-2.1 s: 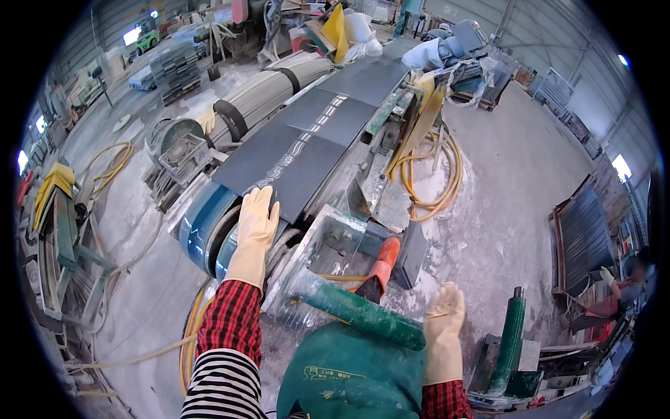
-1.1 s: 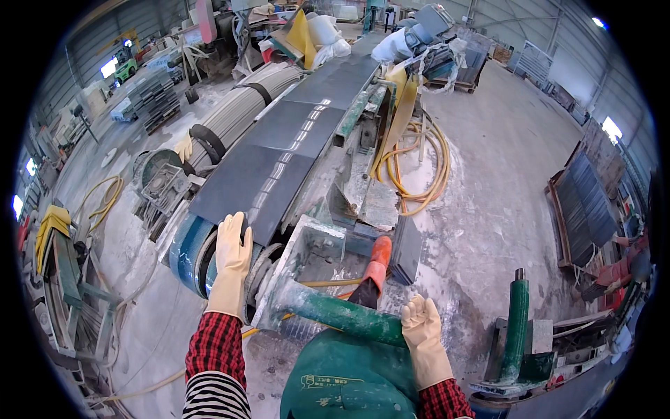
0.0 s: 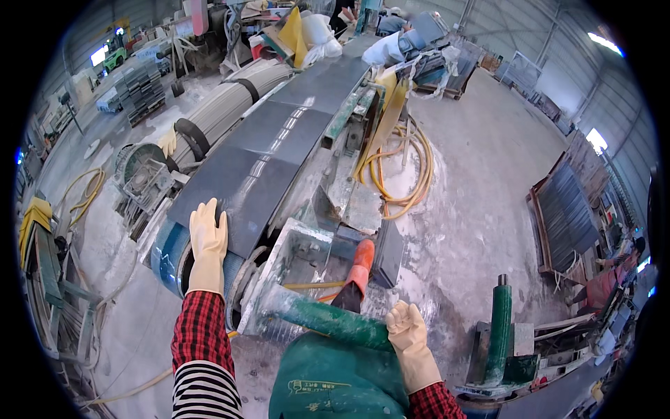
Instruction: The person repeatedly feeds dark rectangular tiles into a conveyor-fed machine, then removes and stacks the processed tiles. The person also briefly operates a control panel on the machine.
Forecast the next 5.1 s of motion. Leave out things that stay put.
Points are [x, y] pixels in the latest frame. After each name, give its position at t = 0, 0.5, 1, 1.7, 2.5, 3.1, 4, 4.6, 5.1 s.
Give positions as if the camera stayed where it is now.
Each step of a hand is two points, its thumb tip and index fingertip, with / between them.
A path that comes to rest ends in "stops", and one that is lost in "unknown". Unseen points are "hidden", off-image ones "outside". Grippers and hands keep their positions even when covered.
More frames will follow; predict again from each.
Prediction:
dark gray stone tile: [234, 195] [234, 197] [231, 200] [229, 205] [226, 209] [225, 211] [221, 217] [220, 221] [218, 223]
left hand: [223, 213]/[214, 200] [221, 218]/[213, 204] [218, 221]/[210, 207] [213, 226]/[207, 213] [209, 232]/[205, 219] [204, 237]/[203, 224] [198, 243]/[199, 233] [194, 248]/[197, 238] [192, 252]/[195, 243]

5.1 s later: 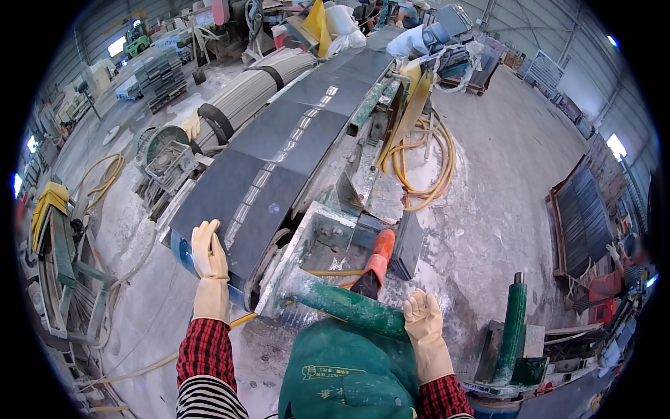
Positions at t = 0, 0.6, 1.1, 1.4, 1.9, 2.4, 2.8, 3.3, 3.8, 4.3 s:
dark gray stone tile: [241, 205] [238, 210] [234, 212] [233, 214] [230, 218] [218, 209] [218, 210] [223, 210] [518, 364] outside
left hand: [213, 233]/[216, 224] [210, 237]/[213, 228] [207, 242]/[211, 233] [206, 245]/[210, 235] [200, 260]/[179, 252] [177, 222]/[197, 212] [190, 225]/[196, 211] [180, 254]/[194, 217] [489, 350]/[500, 339] outside
right hand: [432, 293]/[427, 302] [432, 291]/[427, 301] [432, 292]/[426, 301] [432, 292]/[426, 301] [432, 292]/[426, 301] [429, 291]/[420, 295] [427, 291]/[419, 295] [407, 289]/[387, 281] [507, 403]/[504, 380] outside

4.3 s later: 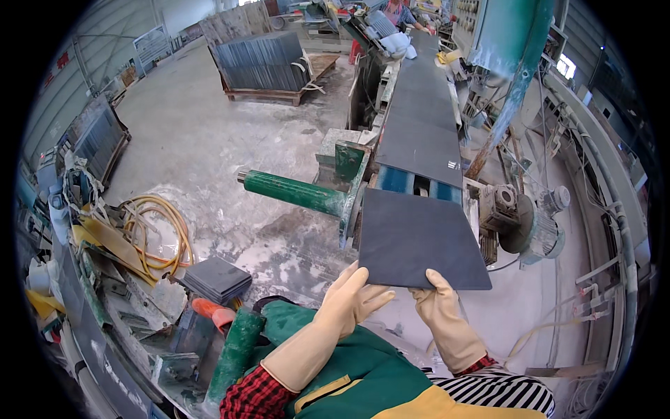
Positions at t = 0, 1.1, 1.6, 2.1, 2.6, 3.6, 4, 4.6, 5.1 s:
dark gray stone tile: [421, 240] [412, 209] [413, 212] [417, 203] [418, 204] hidden hidden hidden hidden
dark gray stone tile: [120, 390] [120, 390] [120, 390] [120, 390] [120, 390] [129, 412] [130, 414] stops
left hand: [366, 272]/[375, 260] [365, 228]/[367, 220] [184, 270]/[192, 266] [138, 410]/[133, 412] [152, 414]/[145, 412] [161, 417]/[151, 417] outside outside outside
right hand: [429, 272]/[421, 269] [418, 243]/[415, 239] [415, 245]/[413, 241] [419, 236]/[414, 233] [424, 232]/[410, 238] [226, 295]/[221, 308] [218, 304]/[224, 313] stops

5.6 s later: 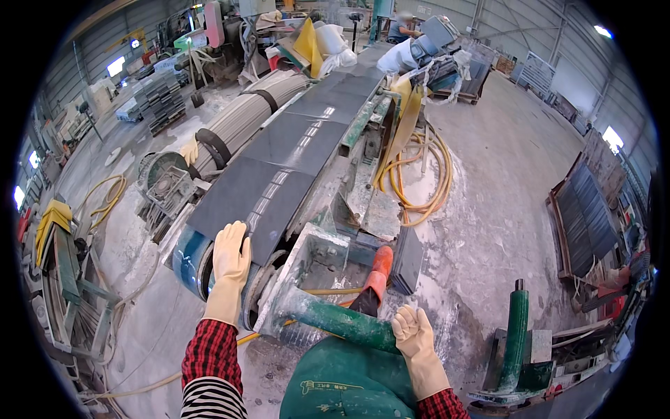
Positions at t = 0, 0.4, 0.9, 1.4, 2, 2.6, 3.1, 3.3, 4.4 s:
dark gray stone tile: [252, 205] [252, 206] [247, 210] [244, 211] [242, 216] [241, 219] [240, 223] [241, 223] [235, 230]
left hand: [246, 240]/[243, 226] [244, 242]/[242, 229] [243, 246]/[240, 233] [240, 250]/[237, 236] [236, 255]/[235, 241] [233, 259]/[233, 247] [230, 263]/[232, 251] [229, 264]/[231, 252] [225, 272]/[225, 261]

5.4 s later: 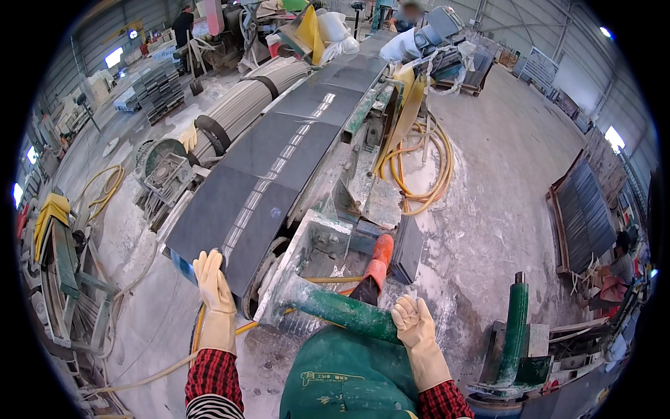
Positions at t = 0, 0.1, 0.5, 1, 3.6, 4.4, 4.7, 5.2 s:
dark gray stone tile: [232, 224] [233, 224] [231, 227] [230, 230] [524, 351] outside outside outside
left hand: [220, 269]/[219, 257] [220, 270]/[219, 258] [218, 273]/[217, 260] [217, 278]/[216, 264] [501, 355]/[513, 346] outside/[497, 415] [504, 416]/[508, 412] [508, 413]/[509, 408]
right hand: [421, 297]/[414, 307] [421, 297]/[415, 307] [421, 296]/[415, 307] [421, 296]/[415, 307] [517, 410]/[521, 388] outside outside outside

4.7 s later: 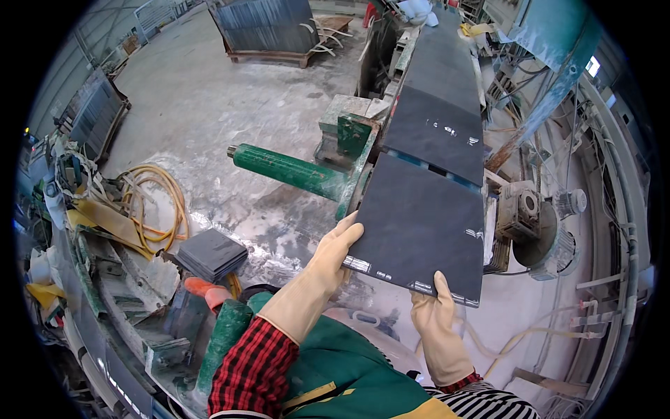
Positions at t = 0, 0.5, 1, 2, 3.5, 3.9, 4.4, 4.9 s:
dark gray stone tile: [420, 225] [424, 215] [423, 206] [437, 192] [424, 191] [440, 169] stops
left hand: [363, 228]/[369, 212] [368, 214]/[371, 202] [190, 274]/[200, 267] [166, 310]/[174, 303] [250, 104]/[255, 108] [316, 69]/[326, 74] outside unknown
right hand: [440, 275]/[434, 268] [440, 262]/[438, 256] [435, 250]/[422, 248] [455, 246]/[447, 243] [432, 274]/[421, 272] [465, 274]/[473, 284] unknown

